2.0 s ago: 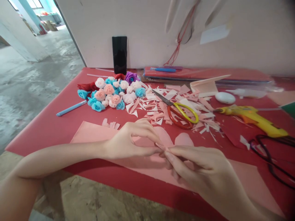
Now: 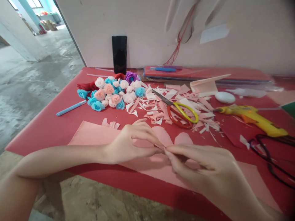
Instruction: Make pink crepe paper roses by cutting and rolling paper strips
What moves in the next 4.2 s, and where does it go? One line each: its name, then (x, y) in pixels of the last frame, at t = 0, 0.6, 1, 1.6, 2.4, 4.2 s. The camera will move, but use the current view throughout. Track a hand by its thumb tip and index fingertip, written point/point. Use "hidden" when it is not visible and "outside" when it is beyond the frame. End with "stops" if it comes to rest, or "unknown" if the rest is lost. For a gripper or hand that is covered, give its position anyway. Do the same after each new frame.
small pink crepe paper piece: (164, 149) (164, 148) (163, 148) (161, 148) (158, 150) hidden
left hand: (163, 153)/(164, 152) (163, 152)/(162, 153) (163, 150)/(158, 152) (161, 150)/(157, 151) (157, 152)/(150, 153) (113, 69)/(111, 68)
right hand: (172, 151)/(166, 161) (173, 150)/(165, 156) (177, 155)/(165, 157) (167, 151)/(166, 166) (159, 153)/(161, 169) unknown

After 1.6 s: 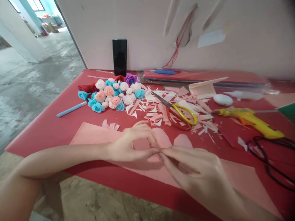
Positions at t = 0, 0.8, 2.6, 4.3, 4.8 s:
small pink crepe paper piece: (159, 150) (157, 151) hidden hidden (146, 160)
left hand: (160, 151)/(156, 153) (156, 153)/(149, 154) (113, 71)/(111, 70) (112, 62)/(110, 64) (136, 139)/(140, 138)
right hand: (166, 152)/(165, 167) (158, 154)/(160, 171) unknown

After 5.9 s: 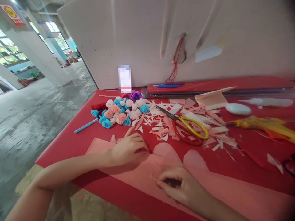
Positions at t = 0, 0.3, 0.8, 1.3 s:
small pink crepe paper piece: (154, 177) (155, 177) (157, 152) (156, 132)
left hand: (146, 152)/(147, 153) (145, 147)/(144, 150) (150, 142)/(152, 138) (152, 132)/(151, 132)
right hand: (160, 183)/(164, 194) (158, 182)/(166, 194) (165, 152)/(166, 163) (167, 136)/(161, 144)

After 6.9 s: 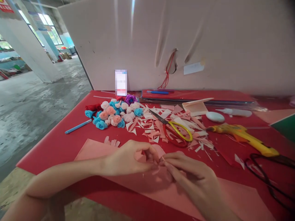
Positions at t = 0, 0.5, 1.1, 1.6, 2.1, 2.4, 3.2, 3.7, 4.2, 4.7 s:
small pink crepe paper piece: (160, 160) (155, 156) (157, 155) (155, 155) (157, 153) (158, 152) (156, 155) (156, 155) stops
left hand: (156, 166)/(158, 163) (158, 154)/(155, 154) (153, 154)/(157, 153) (155, 151)/(152, 149) (155, 153)/(155, 150) (156, 155)/(157, 149) (154, 156)/(158, 151) (155, 155)/(155, 152) (156, 157)/(157, 150) (156, 158)/(159, 152)
right hand: (165, 163)/(161, 168) (156, 169)/(149, 172) (164, 163)/(160, 169) (158, 162)/(152, 164) (159, 159)/(154, 165) (160, 158)/(155, 165) (157, 161)/(151, 165) (157, 161)/(153, 167) (157, 160)/(154, 168) (155, 162)/(152, 166)

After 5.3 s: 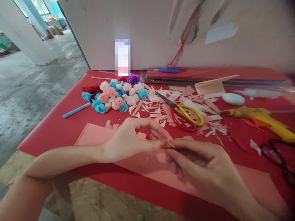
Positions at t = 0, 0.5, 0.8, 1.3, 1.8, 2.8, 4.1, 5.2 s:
left hand: (164, 143)/(168, 141) (163, 142)/(167, 140) (163, 140)/(166, 139) (164, 139)/(163, 137) (166, 151)/(167, 151) (165, 149)/(163, 148) (166, 144)/(159, 146) (166, 136)/(165, 135)
right hand: (165, 151)/(163, 149) (165, 149)/(163, 150) (167, 146)/(166, 158) (170, 152)/(169, 164) (168, 157)/(178, 176) (170, 151)/(164, 153) (166, 147)/(160, 149) (170, 148)/(169, 158)

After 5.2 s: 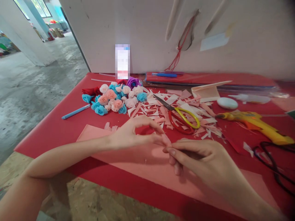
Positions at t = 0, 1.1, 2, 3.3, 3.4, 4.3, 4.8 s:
small pink crepe paper piece: (166, 142) (165, 148) (166, 150) (163, 147) (163, 147) (166, 148) (166, 148)
left hand: (163, 138)/(162, 137) (165, 150)/(159, 151) (165, 150)/(161, 152) (164, 145)/(155, 150) (164, 144)/(154, 149) (165, 148)/(166, 149) (164, 150)/(165, 152)
right hand: (167, 149)/(166, 159) (166, 150)/(158, 149) (173, 149)/(173, 166) (169, 150)/(163, 158) (168, 150)/(163, 156) (172, 151)/(168, 158) (165, 153)/(165, 169)

